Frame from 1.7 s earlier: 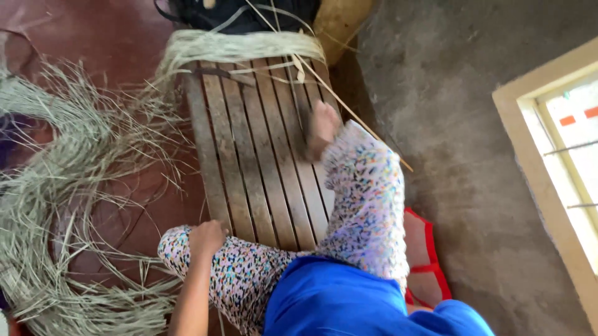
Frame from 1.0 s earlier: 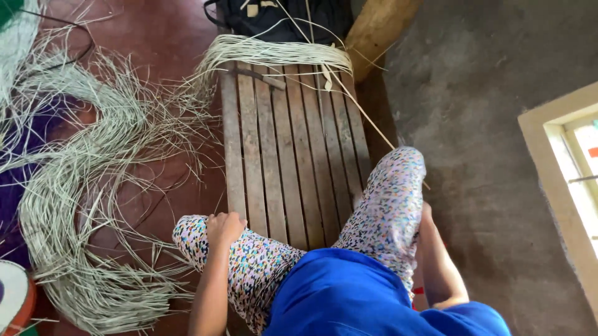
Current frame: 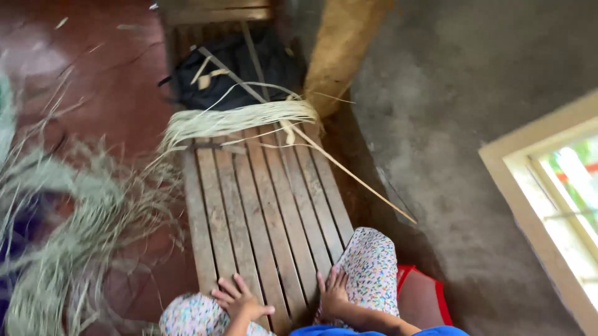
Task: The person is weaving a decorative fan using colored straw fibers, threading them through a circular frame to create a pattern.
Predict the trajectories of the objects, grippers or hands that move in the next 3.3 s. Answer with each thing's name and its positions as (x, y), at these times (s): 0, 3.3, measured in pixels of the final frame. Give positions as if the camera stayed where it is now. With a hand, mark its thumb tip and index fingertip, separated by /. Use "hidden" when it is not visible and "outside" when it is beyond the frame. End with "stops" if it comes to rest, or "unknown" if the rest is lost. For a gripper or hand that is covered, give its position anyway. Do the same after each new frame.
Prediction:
left hand: (275, 310)/(233, 274) outside
right hand: (315, 318)/(319, 274) (297, 291)/(302, 278)

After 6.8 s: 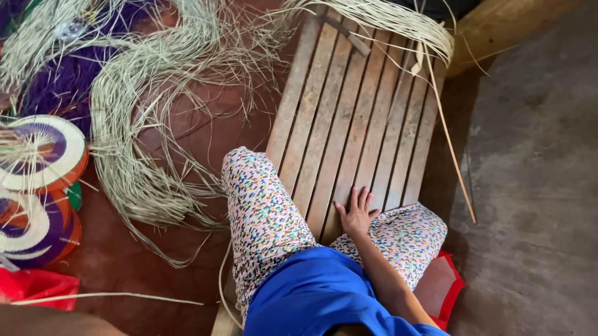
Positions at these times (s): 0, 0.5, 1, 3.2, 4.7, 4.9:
round magenta, cream and green woven fan with loose straw ends: hidden hidden hidden (340, 197) (343, 187) (329, 173)
right hand: (336, 202)/(355, 185) (338, 202)/(356, 186) (338, 202)/(356, 186) (356, 158)/(359, 149) (387, 168)/(367, 164) (433, 173)/(428, 169)

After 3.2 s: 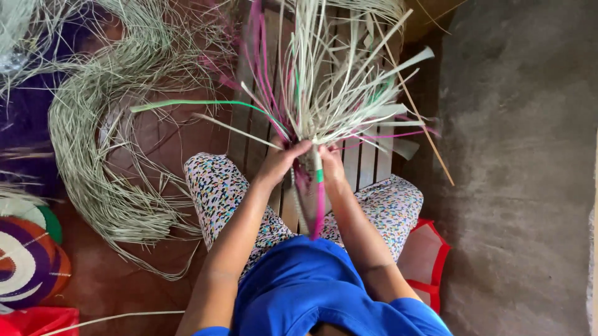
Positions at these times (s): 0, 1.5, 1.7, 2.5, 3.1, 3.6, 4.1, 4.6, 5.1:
round magenta, cream and green woven fan with loose straw ends: (310, 185) (313, 174) (296, 163) (270, 139) (304, 131) (305, 139) (307, 139) (317, 141) (321, 146)
left hand: (318, 140)/(312, 127) (243, 85)/(249, 95) (206, 81)/(212, 91) (186, 79)/(204, 83) (200, 118)/(210, 117) (208, 123)/(216, 121) (214, 119)/(224, 120) (283, 179)/(259, 185) (317, 166)/(322, 161)
right hand: (324, 141)/(325, 132) (354, 147)/(335, 146) (403, 143)/(397, 141) (302, 165)/(314, 150) (336, 165)/(351, 163) (333, 164)/(345, 155) (338, 164)/(340, 153) (342, 162)/(351, 158) (348, 161)/(354, 156)

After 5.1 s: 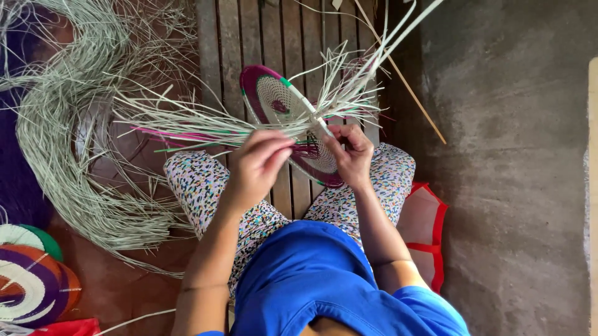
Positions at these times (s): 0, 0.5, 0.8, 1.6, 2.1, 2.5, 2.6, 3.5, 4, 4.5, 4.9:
round magenta, cream and green woven fan with loose straw ends: (292, 125) (297, 124) (295, 123) (289, 126) (286, 126) (285, 127) (285, 127) (285, 127) (285, 128) (294, 124) (305, 127)
left hand: (287, 148)/(292, 142) (304, 131)/(306, 133) (311, 132)/(304, 133) (292, 139)/(284, 142) (289, 140)/(281, 143) (288, 143)/(281, 143) (289, 143)/(282, 140) (300, 138)/(297, 136) (293, 141)/(286, 141) (248, 144)/(240, 141) (274, 179)/(273, 169)
right hand: (324, 136)/(331, 130) (330, 127)/(336, 119) (327, 129)/(332, 120) (318, 135)/(330, 125) (314, 141)/(326, 131) (318, 140)/(324, 130) (318, 141)/(323, 129) (318, 142)/(324, 132) (318, 141)/(323, 130) (333, 134)/(339, 120) (332, 133)/(336, 122)

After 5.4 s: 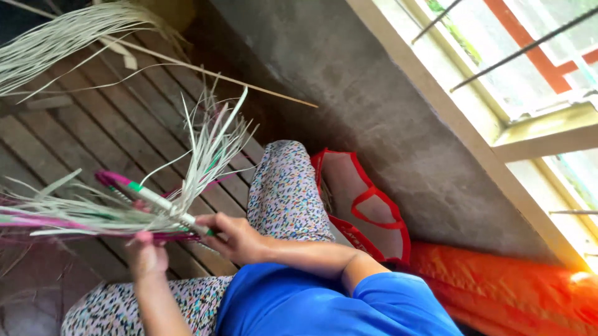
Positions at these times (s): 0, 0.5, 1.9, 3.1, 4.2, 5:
round magenta, cream and green woven fan with loose straw ends: (154, 207) (160, 201) (28, 89) (85, 183) (95, 194) (104, 190)
left hand: (145, 235)/(137, 206) (115, 181)/(111, 181) (24, 123)/(71, 84) (84, 245)/(74, 246) (137, 196)/(120, 194) unknown
right hand: (206, 238)/(198, 224) (220, 230)/(215, 211) (130, 37)/(127, 68) (132, 172)/(141, 183) (139, 204)/(148, 188) (263, 154)/(275, 121)

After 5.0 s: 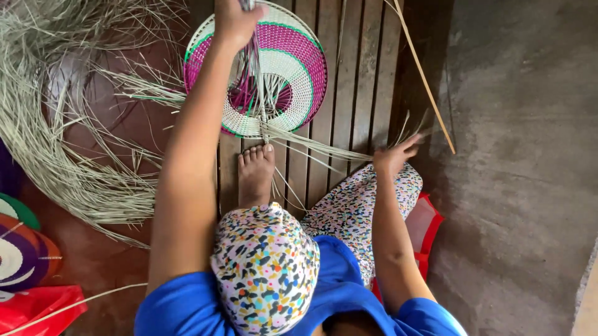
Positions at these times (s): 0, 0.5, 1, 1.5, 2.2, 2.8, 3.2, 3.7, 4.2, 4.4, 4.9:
right hand: (378, 147)/(419, 134) (285, 146)/(297, 122) (288, 153)/(288, 150) (293, 151)/(292, 148) (318, 98)/(308, 102) (269, 132)/(267, 122) (295, 122)/(297, 121) (259, 134)/(263, 114) (264, 113)/(272, 119) (266, 111)/(272, 115) (395, 112)/(389, 123)

